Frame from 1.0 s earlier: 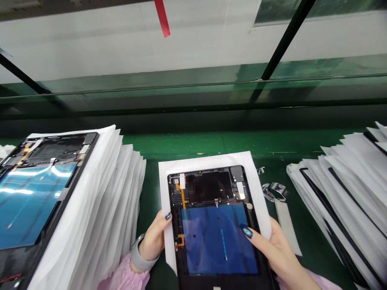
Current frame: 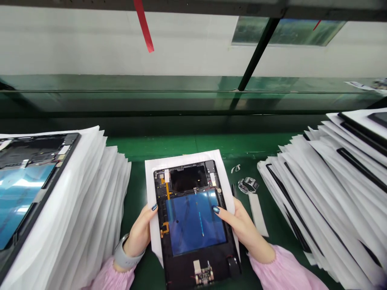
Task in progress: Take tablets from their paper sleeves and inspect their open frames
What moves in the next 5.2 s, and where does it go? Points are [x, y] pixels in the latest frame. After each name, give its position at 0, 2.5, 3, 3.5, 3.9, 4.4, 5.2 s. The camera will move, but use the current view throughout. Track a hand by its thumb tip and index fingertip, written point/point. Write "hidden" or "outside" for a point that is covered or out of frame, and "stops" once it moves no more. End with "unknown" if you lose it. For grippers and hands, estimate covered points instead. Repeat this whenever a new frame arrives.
black tablet housing: [195, 224] [186, 224] stops
white paper sleeve: [191, 213] [199, 229] stops
black tablet housing: [380, 118] hidden [283, 241] [162, 255] [152, 237] [171, 230] [183, 210]
white paper sleeve: hidden hidden outside [201, 229] [175, 218] [183, 212] [187, 221]
left hand: [156, 204]/[164, 199] [158, 204]/[162, 201] [176, 216]/[183, 214] [126, 200]/[163, 203] [129, 190]/[167, 191] [145, 183]/[163, 184] [161, 199]/[164, 198]

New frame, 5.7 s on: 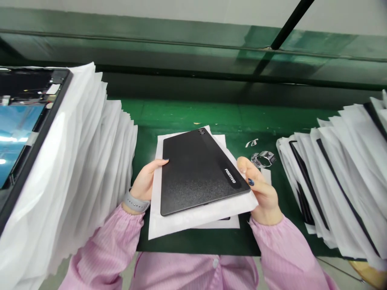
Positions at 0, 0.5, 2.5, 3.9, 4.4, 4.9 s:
black tablet housing: [200, 172] [199, 172] [176, 177] [208, 191] [199, 195] [208, 190]
white paper sleeve: [198, 184] [199, 184] [177, 169] [209, 183] [198, 186] [208, 183]
left hand: [169, 162]/[181, 160] [166, 162]/[180, 160] [161, 185]/[161, 175] unknown
right hand: [245, 179]/[244, 173] [242, 160]/[238, 170] [221, 179]/[223, 162] [239, 164]/[256, 180] [274, 162]/[267, 185] [252, 156]/[252, 156]

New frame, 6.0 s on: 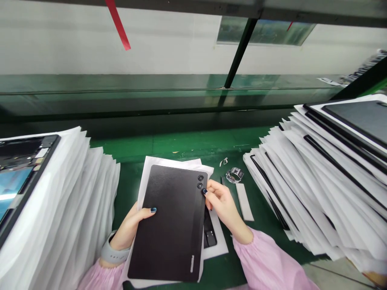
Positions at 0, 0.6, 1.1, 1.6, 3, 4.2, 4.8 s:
black tablet housing: [171, 223] [168, 220] [163, 190] [178, 185] [160, 196] [166, 203] [173, 208]
white paper sleeve: [168, 222] [167, 218] [159, 197] [157, 199] [159, 208] [168, 212] [177, 218]
left hand: [156, 206]/[156, 200] [153, 201]/[151, 201] [145, 189]/[149, 187] [139, 188]/[157, 182] [132, 189]/[153, 181] [134, 190]/[155, 183] [141, 191]/[155, 188]
right hand: [204, 193]/[211, 199] [199, 192]/[200, 199] [195, 200]/[186, 184] [198, 213]/[187, 210] [185, 222]/[173, 225] [195, 196]/[195, 179] [195, 191]/[190, 185]

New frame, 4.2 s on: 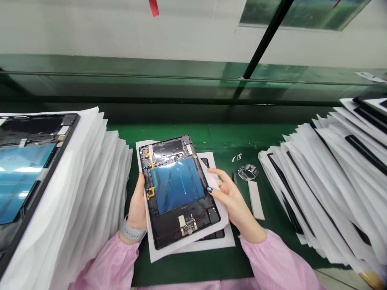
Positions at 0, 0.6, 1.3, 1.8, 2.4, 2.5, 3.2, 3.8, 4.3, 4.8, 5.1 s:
black tablet housing: [178, 191] [185, 197] [186, 204] [184, 205] [188, 202] [187, 199] [190, 203] [193, 210] [192, 213] [192, 210] [191, 207]
white paper sleeve: [180, 200] [189, 206] [188, 212] [186, 215] [190, 210] [189, 207] [194, 203] [197, 207] [196, 209] [195, 207] [195, 204]
left hand: [146, 175]/[168, 171] [154, 176]/[169, 176] [160, 178]/[176, 173] [164, 180]/[181, 171] [161, 178]/[175, 176] [160, 178]/[174, 176] [154, 182]/[164, 184] [153, 193]/[161, 195] [150, 194]/[154, 197] [152, 195]/[154, 199] [151, 192]/[163, 196]
right hand: [209, 187]/[209, 171] [209, 183]/[203, 177] [211, 186]/[207, 178] [211, 183]/[206, 176] [210, 183]/[206, 181] [209, 184]/[207, 183] [216, 192]/[207, 184] [224, 205]/[207, 187] [225, 208]/[208, 190] [224, 201]/[212, 187] [222, 195]/[213, 184]

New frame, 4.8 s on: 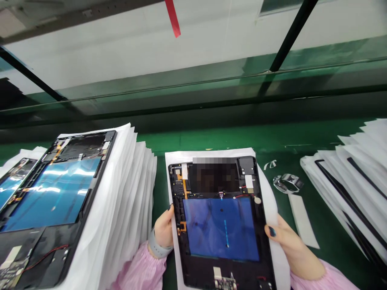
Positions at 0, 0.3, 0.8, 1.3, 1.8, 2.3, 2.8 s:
black tablet housing: [221, 227] [220, 224] [222, 224] [220, 223] [221, 221] [224, 217] [221, 214]
left hand: [177, 206]/[179, 210] [177, 203]/[189, 209] [183, 196]/[196, 201] [185, 196]/[199, 193] [192, 199]/[202, 204] [197, 193]/[197, 181] [190, 192]/[192, 181]
right hand: [261, 222]/[242, 202] [256, 214]/[243, 198] [252, 206]/[242, 180] [251, 204]/[241, 177] [248, 198]/[244, 177] [250, 197]/[245, 169] [245, 195]/[241, 175]

